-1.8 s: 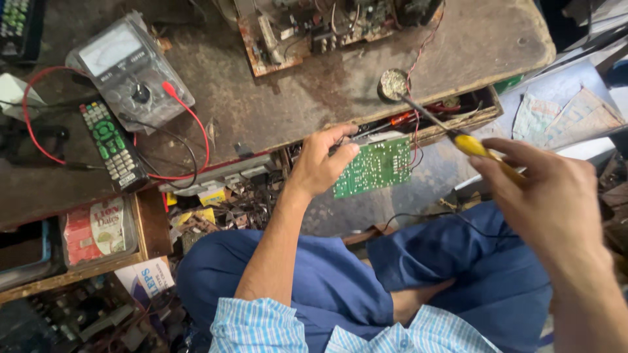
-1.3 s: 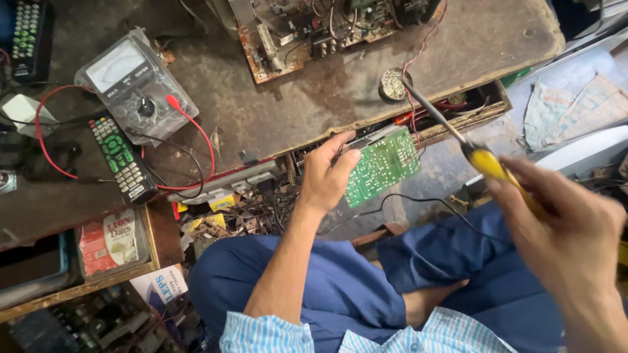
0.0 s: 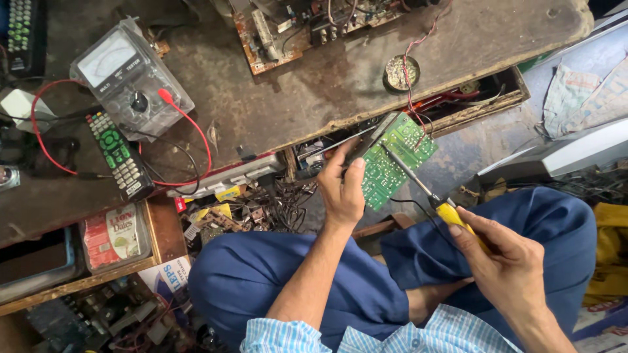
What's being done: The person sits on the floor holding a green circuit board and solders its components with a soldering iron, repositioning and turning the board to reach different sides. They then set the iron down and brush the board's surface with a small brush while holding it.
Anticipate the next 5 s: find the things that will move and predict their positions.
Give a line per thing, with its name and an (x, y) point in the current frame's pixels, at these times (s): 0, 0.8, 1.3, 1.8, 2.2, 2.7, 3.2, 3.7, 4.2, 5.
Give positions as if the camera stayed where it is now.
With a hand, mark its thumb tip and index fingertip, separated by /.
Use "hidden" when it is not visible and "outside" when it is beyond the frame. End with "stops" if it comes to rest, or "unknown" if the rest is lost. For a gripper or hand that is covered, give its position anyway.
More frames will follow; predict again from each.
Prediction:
yellow-handled soldering iron: (444, 209) (444, 212) (440, 209) (440, 211) (440, 210) (465, 202) (459, 202) (458, 198) (465, 189) (475, 185)
right hand: (456, 231)/(462, 210) (454, 231)/(463, 212) (449, 230)/(459, 211) (449, 230)/(457, 210) (450, 231)/(458, 210) (477, 223)/(487, 203) (474, 222)/(482, 198) (475, 219)/(476, 195) (485, 208)/(485, 184) (491, 203)/(498, 177)

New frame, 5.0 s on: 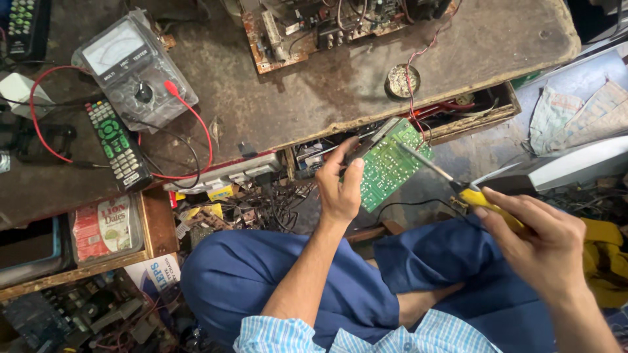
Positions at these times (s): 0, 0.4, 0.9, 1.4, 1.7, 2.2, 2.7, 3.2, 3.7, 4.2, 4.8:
green circuit board: (389, 163) (392, 166) (348, 122) (347, 132) (351, 126) (349, 124) (351, 124) (354, 123) (353, 123) (354, 123) (358, 121)
yellow-handled soldering iron: (467, 194) (463, 215) (513, 163) (534, 108) (607, 66) (584, 57) (577, 51) (590, 75) (594, 88) (584, 84) (479, 115)
left hand: (358, 162)/(356, 140) (363, 168)/(356, 141) (340, 161)/(335, 126) (369, 169)/(337, 142) (377, 161)/(340, 141) (361, 156)/(341, 143) (363, 155)/(340, 147) (364, 155)/(341, 144) stops
right hand: (481, 212)/(489, 187) (480, 242)/(490, 220) (530, 189)/(548, 167) (544, 126)/(557, 108) (625, 80)/outside (606, 75)/(618, 61) (598, 69)/(614, 45) (607, 89)/(614, 76) (615, 106)/(624, 87) (602, 96)/(614, 76) (499, 134)/(504, 113)

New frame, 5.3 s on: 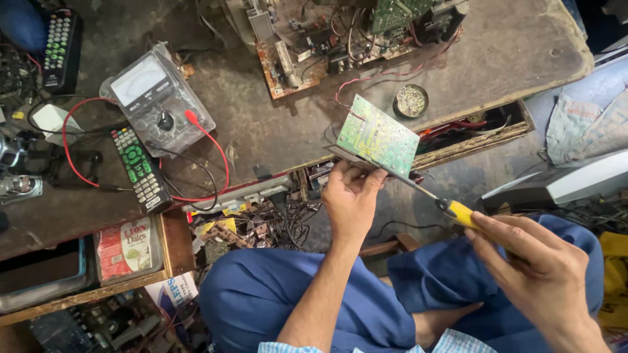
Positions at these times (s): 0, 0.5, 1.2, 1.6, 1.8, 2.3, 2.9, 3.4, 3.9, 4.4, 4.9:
yellow-handled soldering iron: (454, 209) (451, 204) (461, 207) (455, 208) (455, 206) (451, 208) (443, 222) (450, 224) (461, 226) (452, 225) (451, 224)
right hand: (473, 235)/(478, 212) (470, 233)/(474, 209) (480, 233)/(486, 213) (473, 238)/(477, 213) (473, 235)/(478, 210) (471, 239)/(477, 213) (460, 254)/(467, 227) (468, 248)/(477, 229) (477, 252)/(488, 230) (467, 252)/(477, 230) (468, 253)/(477, 230)

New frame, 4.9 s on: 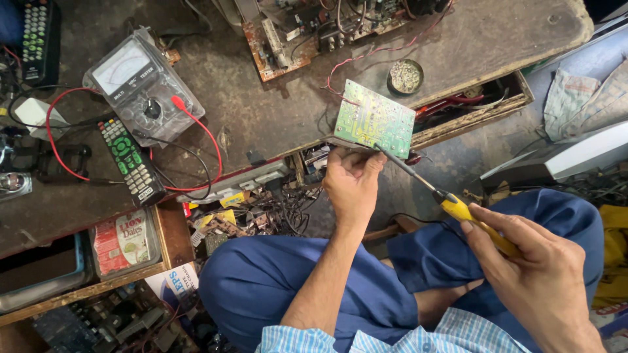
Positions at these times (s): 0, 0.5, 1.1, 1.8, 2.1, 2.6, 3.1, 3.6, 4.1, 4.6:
yellow-handled soldering iron: (450, 203) (450, 200) (450, 200) (461, 196) (487, 125) (487, 137) (454, 205) (451, 200) stops
right hand: (468, 231)/(476, 208) (469, 233)/(475, 206) (468, 230)/(476, 204) (481, 222)/(489, 196) (508, 146)/(524, 127) (505, 161)/(519, 137) (472, 232)/(480, 209) (469, 225)/(477, 202) stops

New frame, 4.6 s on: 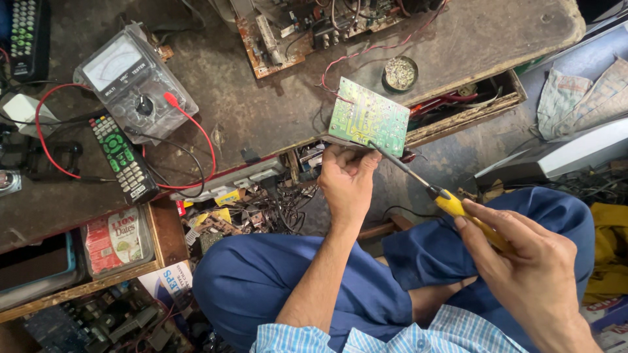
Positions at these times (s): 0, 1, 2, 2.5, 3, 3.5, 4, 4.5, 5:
yellow-handled soldering iron: (444, 199) (440, 201) (431, 187) (431, 186) (437, 190) (440, 188) (434, 187) (433, 189) (444, 183)
right hand: (461, 226)/(470, 202) (458, 227)/(465, 202) (448, 214)/(456, 189) (449, 212)/(456, 188) (457, 216)/(464, 192) (456, 211)/(466, 190) (454, 206)/(455, 189) (452, 208)/(451, 191) (464, 204)/(461, 187)

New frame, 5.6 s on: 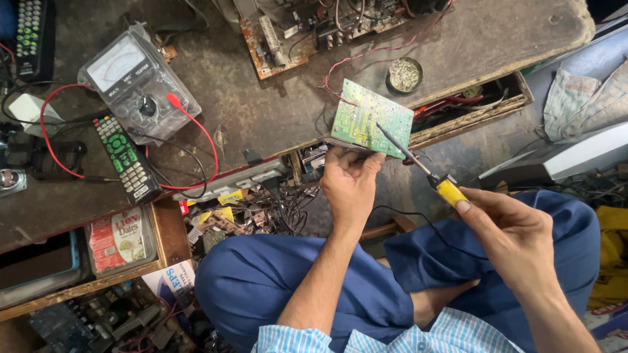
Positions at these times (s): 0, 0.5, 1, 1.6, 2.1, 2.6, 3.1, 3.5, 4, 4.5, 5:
green circuit board: (373, 119) (372, 120) (372, 120) (371, 120) (375, 136) (361, 139) (362, 133) (366, 133) stops
yellow-handled soldering iron: (444, 187) (439, 190) (451, 181) (475, 184) (488, 187) (468, 201) (462, 195) (465, 193) (462, 198) (466, 194) (473, 183)
left hand: (379, 154)/(355, 143) (379, 155)/(355, 144) (379, 154)/(356, 143) (385, 152)/(355, 133) (363, 163)/(337, 133) (338, 146)/(333, 126) (340, 118)/(347, 106) (342, 118)/(347, 107) (341, 116)/(347, 106) stops
right hand: (464, 207)/(463, 191) (459, 208)/(458, 192) (468, 200)/(466, 185) (494, 203)/(494, 187) (506, 207)/(508, 190) (487, 219)/(489, 201) (484, 213)/(486, 194) (486, 209)/(488, 191) (484, 214)/(486, 195) (490, 211)/(488, 192) (494, 203)/(499, 181)

